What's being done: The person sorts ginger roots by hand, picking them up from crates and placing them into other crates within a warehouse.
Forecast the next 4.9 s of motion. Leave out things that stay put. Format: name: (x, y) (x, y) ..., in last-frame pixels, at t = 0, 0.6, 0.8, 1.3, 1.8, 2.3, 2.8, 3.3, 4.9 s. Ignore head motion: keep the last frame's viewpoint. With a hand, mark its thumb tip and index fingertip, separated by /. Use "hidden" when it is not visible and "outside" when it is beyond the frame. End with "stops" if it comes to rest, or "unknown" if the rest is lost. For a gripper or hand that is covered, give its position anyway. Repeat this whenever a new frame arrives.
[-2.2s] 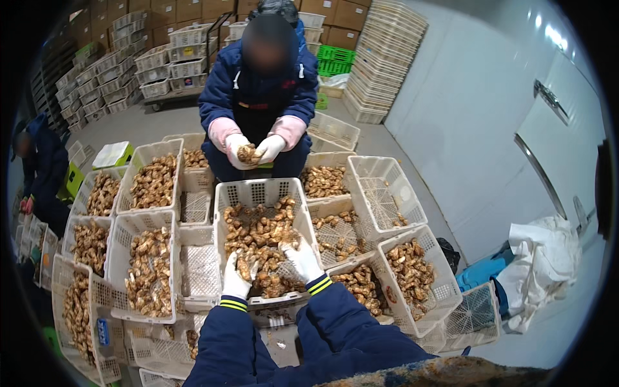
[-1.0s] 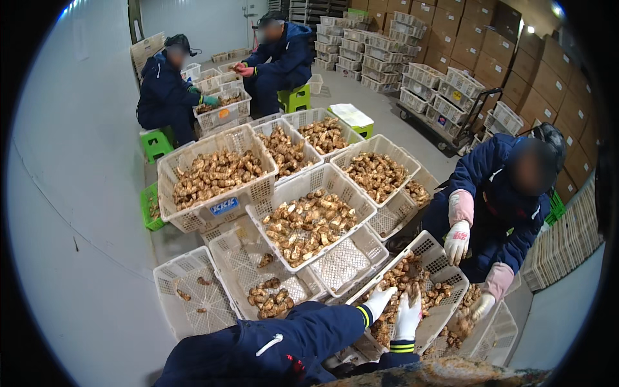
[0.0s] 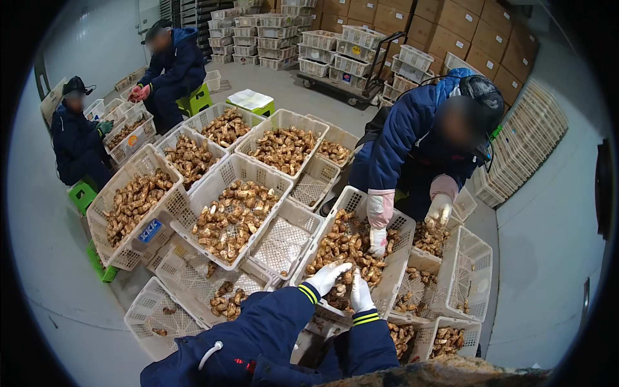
brown ginger root: hidden hidden hidden hidden hidden hidden hidden (340, 270) (359, 269)
left hand: (347, 262)/(350, 263) (316, 237)/(324, 238) (344, 260)/(336, 250) (353, 278)/(339, 268) (346, 257)/(334, 255) (339, 252)/(330, 251) (345, 250)/(334, 247) (336, 247)/(322, 240) (335, 243)/(339, 243)
right hand: (359, 269)/(343, 272) (330, 294)/(342, 288) (345, 282)/(356, 275) (361, 268)/(360, 262) (340, 294)/(351, 294) (356, 270)/(361, 263) (349, 273)/(355, 259) (339, 277)/(346, 261) (350, 269)/(355, 263)

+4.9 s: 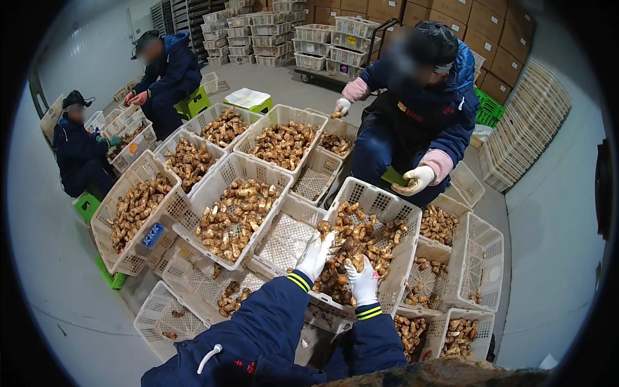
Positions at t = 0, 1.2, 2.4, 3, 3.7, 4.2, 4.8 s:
left hand: (329, 237)/(334, 236) (344, 277)/(346, 261) (350, 271)/(342, 269) (344, 272)/(338, 269) (341, 278)/(338, 272) (346, 277)/(339, 271) (337, 279)/(330, 276)
right hand: (348, 262)/(352, 255) (355, 264)/(359, 255) (350, 265)/(366, 247) (344, 264)/(354, 249) (347, 265)/(346, 259) (355, 266)/(350, 264) (343, 269)/(348, 268)

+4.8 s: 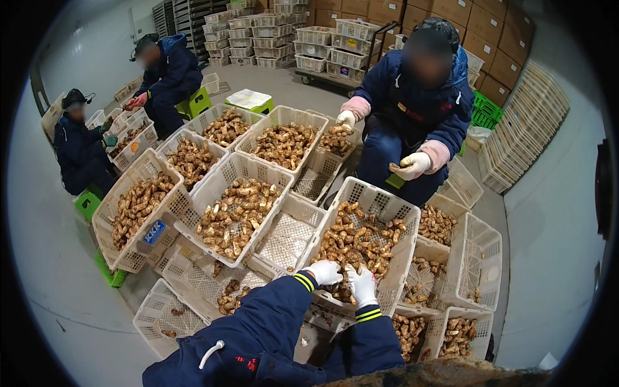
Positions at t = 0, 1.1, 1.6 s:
left hand: (340, 277)/(333, 274) (346, 250)/(339, 243) (350, 253)/(346, 244)
right hand: (347, 267)/(351, 267) (370, 286)/(373, 286) (346, 269)/(354, 248)

